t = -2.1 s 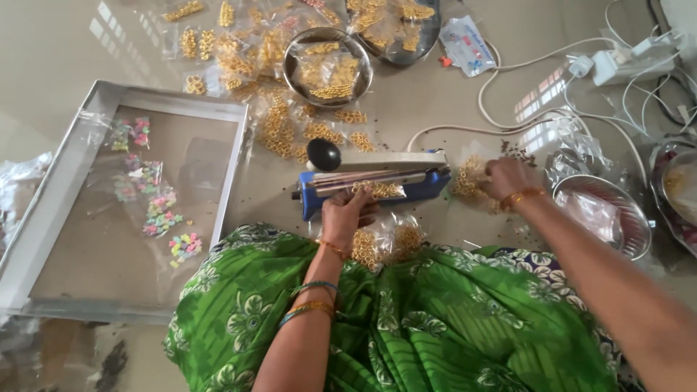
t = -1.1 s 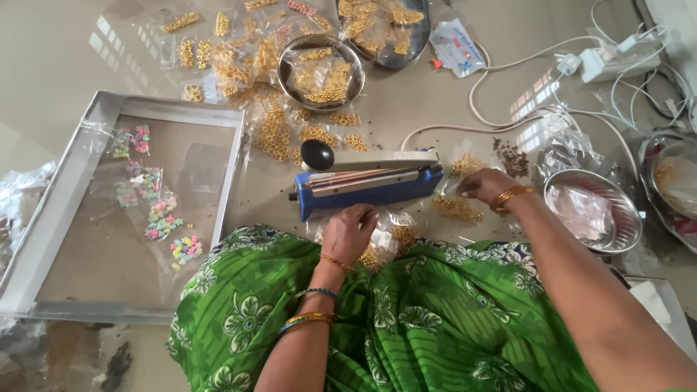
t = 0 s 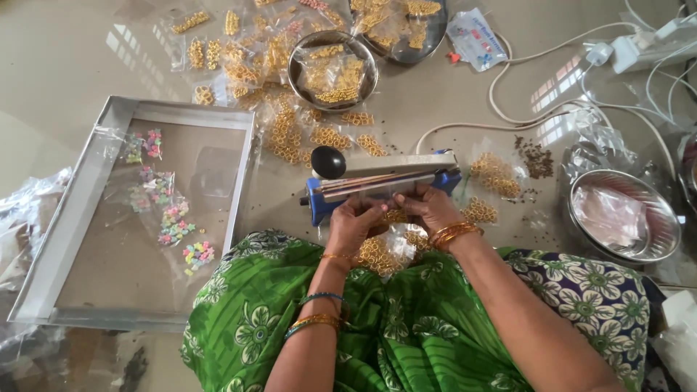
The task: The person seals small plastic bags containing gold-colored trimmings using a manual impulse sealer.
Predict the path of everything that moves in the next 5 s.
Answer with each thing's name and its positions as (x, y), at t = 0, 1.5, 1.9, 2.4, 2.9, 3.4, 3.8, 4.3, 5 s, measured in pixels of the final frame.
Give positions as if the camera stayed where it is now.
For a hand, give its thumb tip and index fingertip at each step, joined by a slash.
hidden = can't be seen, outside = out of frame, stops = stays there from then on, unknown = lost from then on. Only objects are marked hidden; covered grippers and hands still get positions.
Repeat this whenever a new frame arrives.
small clear bag of gold trimmings: (392, 212) (377, 205) (397, 198) (395, 196) (390, 179) (371, 188) (380, 189) (366, 236) hidden
small clear bag of gold trimmings: (480, 210) (480, 210) (480, 210) (480, 210) (480, 210) (480, 210) (473, 207) (466, 204) (430, 210)
left hand: (382, 207)/(380, 205) (373, 205)/(376, 211) (369, 207)/(370, 207) (362, 201)/(363, 209) (353, 194)/(360, 200) (339, 190)/(359, 198) (350, 180)/(362, 193) (354, 222)/(339, 219) (409, 227)/(391, 192)
right hand: (399, 198)/(396, 194) (381, 209)/(382, 193) (268, 174)/(287, 154) (264, 184)/(288, 155) (300, 167)/(309, 134) (364, 197)/(379, 170) (413, 184)/(415, 184) (460, 201)/(458, 175) (447, 200)/(443, 196)

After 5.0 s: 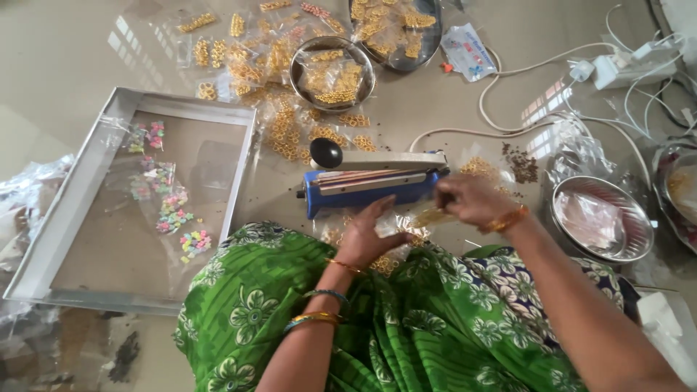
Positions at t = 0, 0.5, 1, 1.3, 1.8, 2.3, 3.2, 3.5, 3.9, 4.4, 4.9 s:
blue impulse sealer with black knob: (375, 181) (375, 181) (375, 181) (375, 181) (375, 181) (381, 183) (389, 176) (376, 181) stops
small clear bag of gold trimmings: (429, 217) (394, 218) (387, 214) (383, 218) (383, 213) (396, 203) (393, 190) (376, 194) (379, 199) hidden hidden
small clear bag of gold trimmings: hidden (494, 194) (494, 194) (494, 194) (494, 194) (494, 194) (494, 194) (494, 194) (485, 201) (399, 218) (380, 214)
left hand: (408, 233)/(391, 198) (383, 205)/(385, 205) (376, 203)/(378, 208) (360, 203)/(361, 215) (376, 209)/(375, 218) (375, 206)/(378, 209) (373, 209)/(373, 206) (371, 200)/(371, 207) (365, 206)/(370, 216) (401, 234)/(383, 198) (373, 204)/(374, 204)
right hand: (445, 207)/(441, 203) (402, 207)/(402, 203) (394, 206)/(396, 205) (394, 205)/(397, 203) (411, 194)/(416, 195) (269, 182)/(282, 149) (292, 162)/(304, 133) (455, 161)/(456, 145) (490, 199)/(491, 184) (410, 222)/(409, 215) (389, 205)/(391, 206)

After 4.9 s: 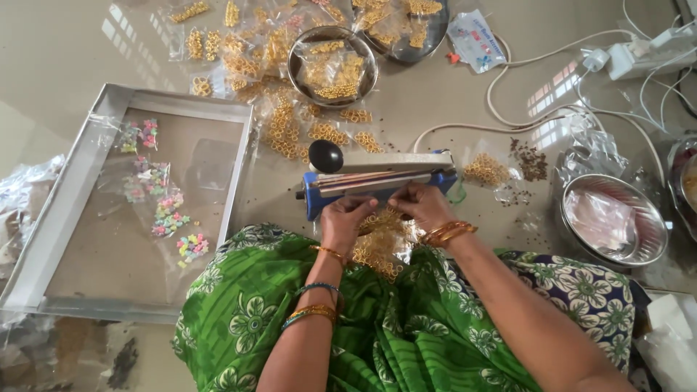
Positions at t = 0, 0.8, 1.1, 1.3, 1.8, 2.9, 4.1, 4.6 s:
blue impulse sealer with black knob: (379, 180) (379, 180) (379, 180) (379, 180) (375, 185) (372, 193) (367, 184) (367, 184)
small clear bag of gold trimmings: (382, 218) (376, 214) (373, 210) (373, 203) hidden hidden hidden hidden
small clear bag of gold trimmings: (486, 171) (486, 171) (486, 171) (486, 171) (486, 171) (486, 171) (421, 222) (375, 216)
left hand: (375, 201)/(376, 201) (358, 195)/(355, 198) (349, 191)/(356, 207) (367, 202)/(369, 210) (364, 204)/(366, 204) (354, 208)/(355, 209) (398, 229)/(378, 197) (366, 205)/(362, 203)
right hand: (392, 202)/(394, 202) (389, 203)/(390, 201) (391, 200)/(397, 199) (393, 196)/(399, 196) (283, 175)/(289, 140) (295, 174)/(296, 144) (425, 217)/(428, 204) (385, 204)/(388, 208)

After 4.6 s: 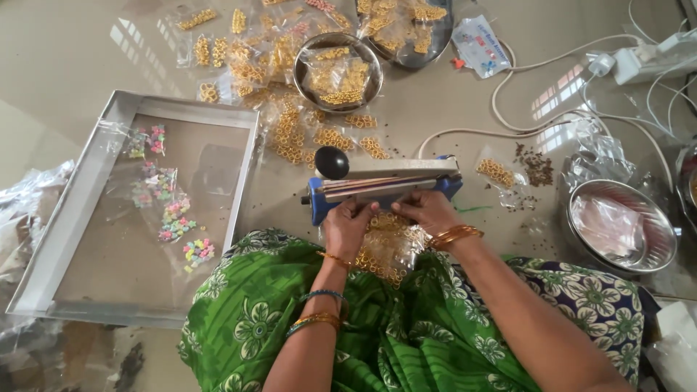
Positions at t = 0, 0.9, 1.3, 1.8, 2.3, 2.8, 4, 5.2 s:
small clear bag of gold trimmings: (387, 218) (394, 206) (393, 212) (390, 204) (399, 193) (401, 197) hidden hidden
small clear bag of gold trimmings: (495, 172) (495, 172) (495, 172) (495, 172) (495, 172) (495, 172) (481, 166) (388, 209)
left hand: (377, 206)/(373, 204) (374, 205)/(375, 210) (353, 200)/(356, 190) (349, 206)/(356, 201) (357, 202)/(359, 200) (338, 195)/(351, 204) (358, 211)/(341, 214) (371, 203)/(371, 211)
right hand: (395, 206)/(398, 210) (419, 190)/(423, 190) (257, 199)/(265, 162) (257, 190)/(282, 162) (319, 187)/(330, 144) (353, 206)/(362, 177) (501, 163)/(502, 157) (397, 195)/(402, 192)

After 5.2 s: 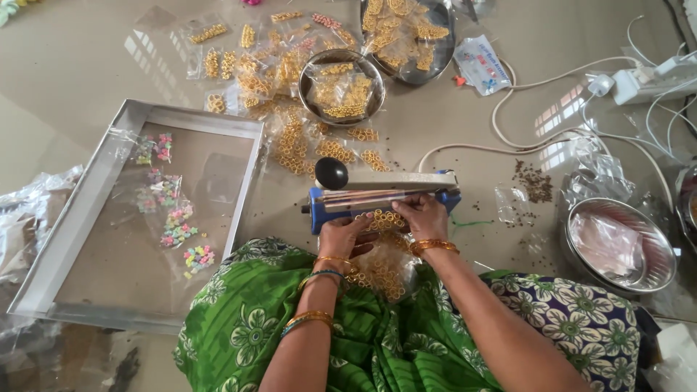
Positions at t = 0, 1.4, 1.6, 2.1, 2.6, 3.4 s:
small clear bag of gold trimmings: (384, 219) (388, 211) (381, 202) (368, 199) (396, 204) hidden
left hand: (369, 213)/(369, 221) (350, 201)/(353, 203) (352, 198)/(354, 200) (357, 199)/(368, 204) (333, 192)/(355, 207) (308, 258)/(289, 241)
right hand: (395, 205)/(400, 203) (275, 188)/(296, 166) (272, 169)/(294, 155) (361, 207)/(367, 180) (357, 215)/(354, 186) (531, 306)/(541, 272)

